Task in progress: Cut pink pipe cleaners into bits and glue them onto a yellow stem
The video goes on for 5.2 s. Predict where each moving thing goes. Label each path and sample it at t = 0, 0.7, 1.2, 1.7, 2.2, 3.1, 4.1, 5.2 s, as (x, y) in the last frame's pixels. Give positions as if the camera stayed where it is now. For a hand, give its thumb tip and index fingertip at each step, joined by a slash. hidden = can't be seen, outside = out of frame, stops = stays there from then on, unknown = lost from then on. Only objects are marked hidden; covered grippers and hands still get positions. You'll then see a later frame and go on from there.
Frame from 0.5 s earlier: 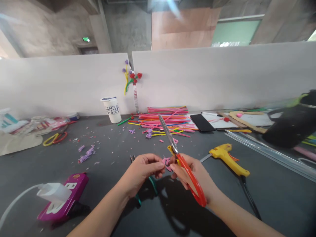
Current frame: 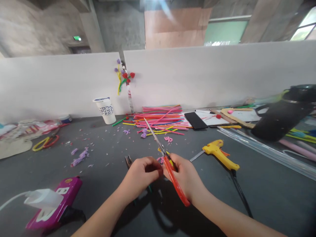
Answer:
scissors with red and yellow handles: (167, 159) (162, 163) (162, 163) (162, 163) (162, 162) (157, 143) (157, 151) (155, 145)
small pink pipe cleaner piece: (161, 167) (134, 144) (134, 144) (133, 144) (133, 143) (147, 153) (154, 161) (152, 159)
left hand: (161, 172)/(163, 171) (138, 147)/(137, 146) (138, 146)/(137, 147) (138, 146)/(137, 145) (137, 146)/(137, 145) (149, 156)/(148, 157) (152, 166)/(155, 166) (152, 162)/(153, 162)
right hand: (165, 169)/(169, 171) (159, 171)/(166, 165) (158, 174)/(168, 168) (158, 173)/(168, 167) (158, 172)/(169, 168) (151, 153)/(154, 153) (157, 162)/(157, 161) (154, 157)/(156, 157)

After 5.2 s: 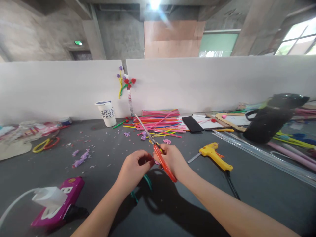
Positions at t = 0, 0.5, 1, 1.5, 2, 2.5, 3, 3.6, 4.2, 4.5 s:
scissors with red and yellow handles: (156, 146) (164, 160) (162, 163) (161, 162) (161, 162) (168, 158) (184, 146) (184, 146) (182, 149) (180, 155)
small pink pipe cleaner piece: (153, 159) (142, 148) (138, 145) (137, 146) (137, 146) (146, 150) hidden hidden hidden hidden
left hand: (153, 162)/(154, 162) (145, 151)/(143, 151) (139, 148)/(139, 149) (139, 147)/(138, 149) (138, 147)/(138, 147) (147, 153)/(148, 154) (151, 156)/(153, 160) (162, 143)/(161, 139) (170, 161)/(167, 160) (170, 166)/(165, 161)
right hand: (154, 157)/(156, 157) (159, 167)/(165, 166) (160, 169)/(166, 164) (159, 169)/(167, 164) (158, 169)/(167, 165) (160, 162)/(171, 166) (178, 138)/(176, 152) (175, 150)/(187, 156) (172, 157)/(173, 159) (169, 162)/(168, 164)

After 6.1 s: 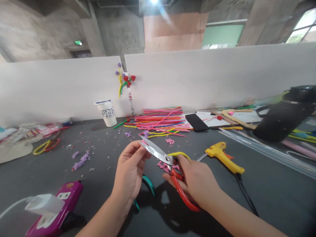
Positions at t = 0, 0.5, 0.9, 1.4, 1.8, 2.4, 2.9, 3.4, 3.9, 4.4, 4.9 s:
scissors with red and yellow handles: (171, 163) (169, 163) (169, 163) (169, 162) (173, 160) (182, 152) (177, 156) (169, 161) stops
small pink pipe cleaner piece: (144, 143) (142, 143) (142, 142) (141, 141) (145, 139) (171, 166) (162, 158) (144, 143) stops
left hand: (145, 146)/(146, 147) (144, 146)/(145, 147) (143, 145)/(144, 146) (143, 144)/(144, 145) (145, 143)/(145, 144) (172, 166)/(173, 171) (163, 157)/(163, 158) (147, 146)/(148, 147) (146, 145)/(148, 147) (147, 145)/(147, 150) (147, 144)/(145, 148)
right hand: (164, 173)/(175, 165) (164, 171)/(175, 164) (165, 171)/(176, 165) (166, 168)/(175, 166) (167, 164)/(177, 165) (170, 159)/(171, 163) (168, 164)/(175, 167) (165, 169)/(174, 162) (165, 170)/(176, 163) (168, 168)/(176, 165) (167, 167)/(177, 166)

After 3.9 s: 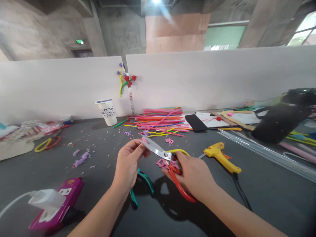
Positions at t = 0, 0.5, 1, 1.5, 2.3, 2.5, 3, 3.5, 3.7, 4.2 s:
scissors with red and yellow handles: (169, 160) (169, 161) (169, 160) (173, 158) (175, 152) (175, 152) (169, 161) stops
small pink pipe cleaner piece: (144, 140) (143, 140) (143, 140) (145, 138) (168, 164) (168, 164) (147, 142) (143, 141) stops
left hand: (146, 143)/(148, 145) (146, 144)/(146, 148) (146, 143)/(145, 147) (148, 143)/(148, 146) (169, 167)/(170, 167) (167, 167)/(170, 166) (150, 147)/(149, 147) (147, 144)/(146, 146) stops
right hand: (164, 168)/(175, 162) (167, 167)/(175, 164) (166, 165)/(176, 164) (166, 163)/(178, 166) (168, 161)/(170, 163) (168, 159)/(169, 162) (163, 169)/(170, 163) (164, 167)/(172, 164) stops

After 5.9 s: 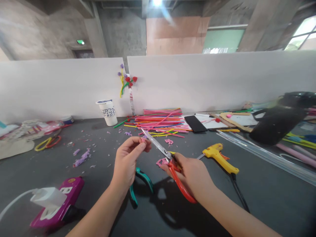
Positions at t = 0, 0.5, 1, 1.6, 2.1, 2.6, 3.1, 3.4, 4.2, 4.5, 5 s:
scissors with red and yellow handles: (169, 160) (167, 161) (167, 161) (170, 160) (175, 155) (173, 158) (170, 158) (167, 160) (167, 161) (167, 161) (172, 158)
small pink pipe cleaner piece: (144, 140) (141, 141) (142, 142) (150, 149) (167, 163) (167, 163) (151, 147) (144, 145) (141, 142) (141, 142) (146, 138)
left hand: (145, 143)/(145, 143) (143, 147)/(145, 146) (143, 147)/(145, 146) (151, 148)/(151, 149) (163, 167)/(168, 169) (162, 172)/(169, 173) (152, 150)/(151, 152) (148, 147)/(148, 150) (143, 144)/(144, 144) (143, 144)/(144, 144) (147, 143)/(149, 145)
right hand: (164, 163)/(174, 165) (163, 165)/(174, 164) (164, 165)/(175, 166) (164, 164)/(171, 166) (168, 163)/(171, 166) (170, 168)/(173, 170) (166, 164)/(172, 162) (164, 165)/(173, 163) (164, 165)/(173, 165) (165, 165)/(173, 166) (165, 162)/(174, 168)

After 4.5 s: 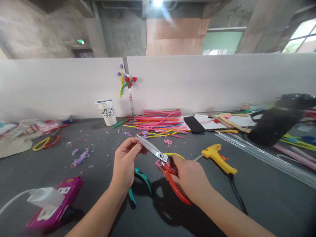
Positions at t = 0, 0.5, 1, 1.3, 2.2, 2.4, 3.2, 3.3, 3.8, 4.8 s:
scissors with red and yellow handles: (166, 161) (171, 158) (179, 149) (178, 151) (167, 160) stops
small pink pipe cleaner piece: (140, 142) (145, 138) (169, 165) (169, 166) (144, 141) (144, 140) (142, 141) stops
left hand: (142, 144)/(143, 144) (146, 143)/(147, 145) (171, 165)/(170, 173) (170, 163)/(172, 171) (147, 144)/(147, 147) (146, 143)/(146, 146) stops
right hand: (164, 165)/(172, 166) (164, 163)/(172, 169) (170, 160)/(170, 162) (169, 162)/(170, 165) (163, 168)/(172, 163) (164, 166)/(173, 162) (165, 165)/(175, 165) (165, 165)/(175, 165) (164, 165)/(176, 163) (166, 164)/(178, 164)

